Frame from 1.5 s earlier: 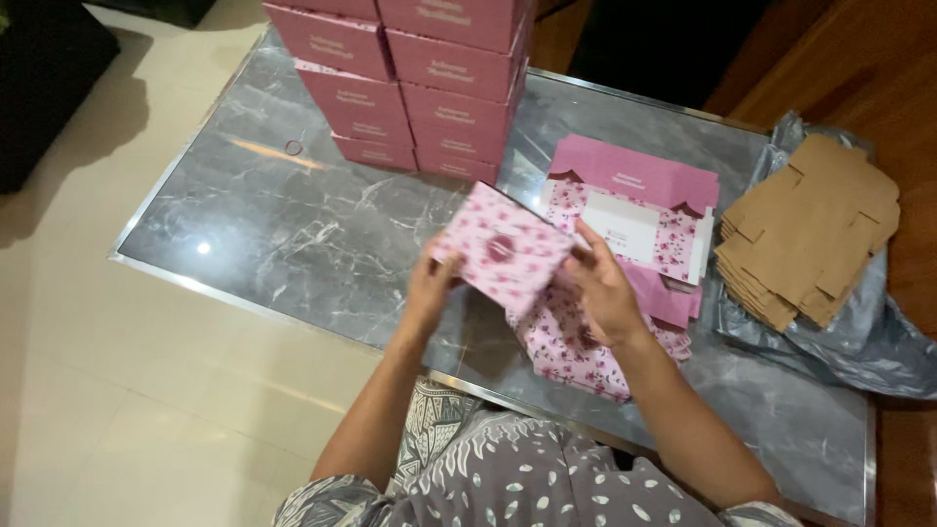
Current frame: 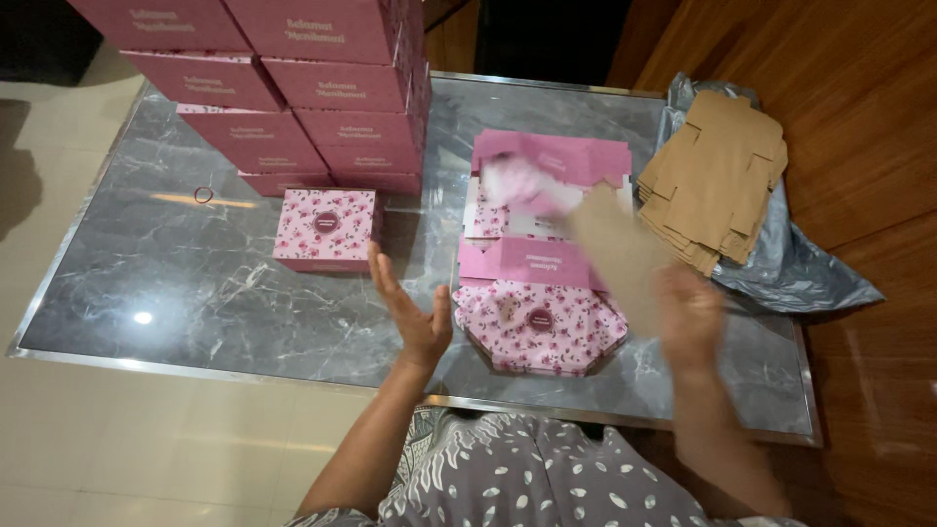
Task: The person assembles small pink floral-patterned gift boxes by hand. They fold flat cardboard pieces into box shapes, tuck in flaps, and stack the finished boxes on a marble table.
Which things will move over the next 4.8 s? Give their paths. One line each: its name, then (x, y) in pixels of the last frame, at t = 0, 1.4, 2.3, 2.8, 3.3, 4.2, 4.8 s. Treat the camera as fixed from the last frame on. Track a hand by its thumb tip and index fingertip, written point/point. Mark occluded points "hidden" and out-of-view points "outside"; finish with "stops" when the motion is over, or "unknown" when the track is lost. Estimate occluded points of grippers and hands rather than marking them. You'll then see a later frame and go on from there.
pink floral cardboard box blank: (600, 242) (546, 222) (538, 209) (538, 209) (534, 213) (559, 270) (555, 277)
left hand: (441, 285)/(379, 256) (532, 319)/(540, 297) (554, 341)/(560, 284) (518, 286)/(506, 236) (519, 293)/(493, 230) (467, 268)/(441, 241) (515, 241)/(516, 215)
right hand: (662, 271)/(651, 280) (541, 367)/(553, 312) (554, 316)/(574, 267) (584, 267)/(600, 236) (573, 288)/(559, 254) (590, 310)/(636, 272) (571, 283)/(574, 242)

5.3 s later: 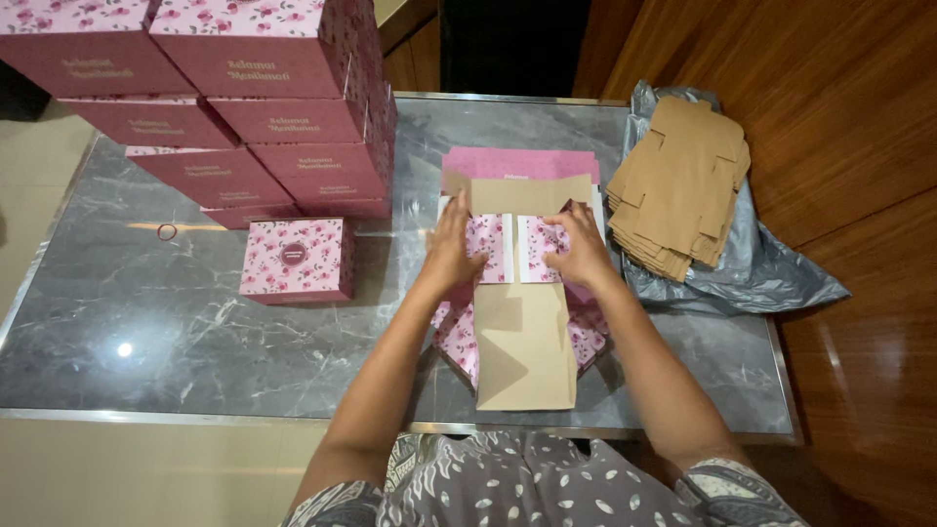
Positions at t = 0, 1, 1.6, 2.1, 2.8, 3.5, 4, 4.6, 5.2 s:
pink floral cardboard box blank: (520, 285) (521, 267) (518, 247) (527, 235) (533, 226) (493, 202) (484, 217) (483, 218) (500, 247)
left hand: (487, 257)/(459, 187) (440, 211)/(432, 166) (444, 275)/(397, 239) (440, 309)/(445, 289) (510, 315)/(513, 306) (495, 291)/(499, 290) (505, 258)/(516, 271) (524, 262)/(540, 254) (483, 301)/(490, 291)
right hand: (547, 258)/(549, 220) (595, 260)/(613, 217) (582, 322)/(583, 286) (588, 272)/(579, 237) (549, 279)/(551, 274) (510, 330)/(526, 303) (543, 334)/(544, 318) (559, 299)/(563, 282) (526, 355)/(531, 337)

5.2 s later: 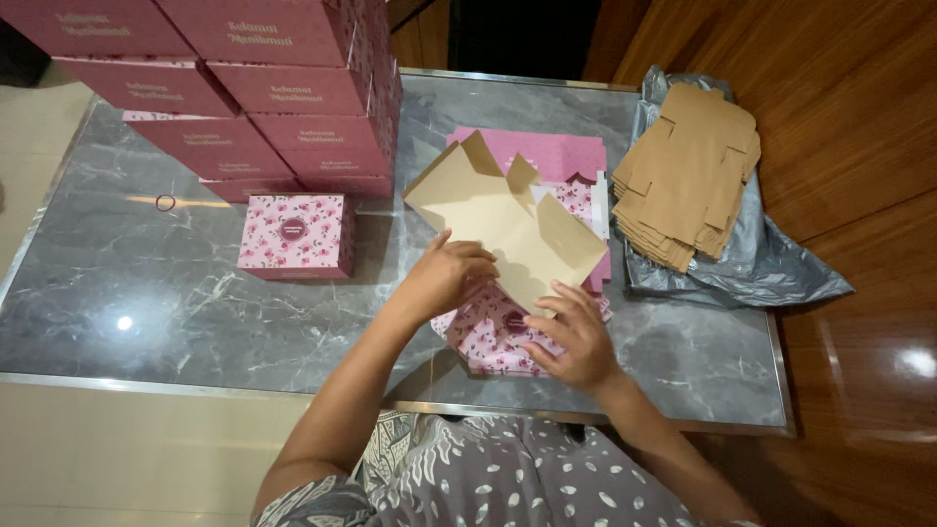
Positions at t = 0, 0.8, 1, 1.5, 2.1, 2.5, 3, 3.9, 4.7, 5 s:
pink floral cardboard box blank: (505, 231) (503, 234) (499, 237) (496, 234) (492, 232) (516, 254) (525, 257) (539, 256) (563, 254) (568, 217)
left hand: (486, 286)/(493, 276) (505, 277)/(509, 274) (512, 278)/(510, 273) (512, 288)/(519, 283) (530, 291)/(534, 280) (529, 212)/(532, 213) (531, 209)/(536, 209) (543, 241)/(546, 227) (470, 235)/(508, 231) (479, 231)/(506, 200)
right hand: (527, 342)/(533, 324) (557, 306)/(561, 304) (557, 306)/(559, 305) (552, 298)/(557, 296) (555, 282)/(555, 276) (532, 301)/(539, 296) (516, 311)/(542, 272) (568, 278)/(572, 273) (621, 238)/(615, 237) (645, 235)/(648, 220)

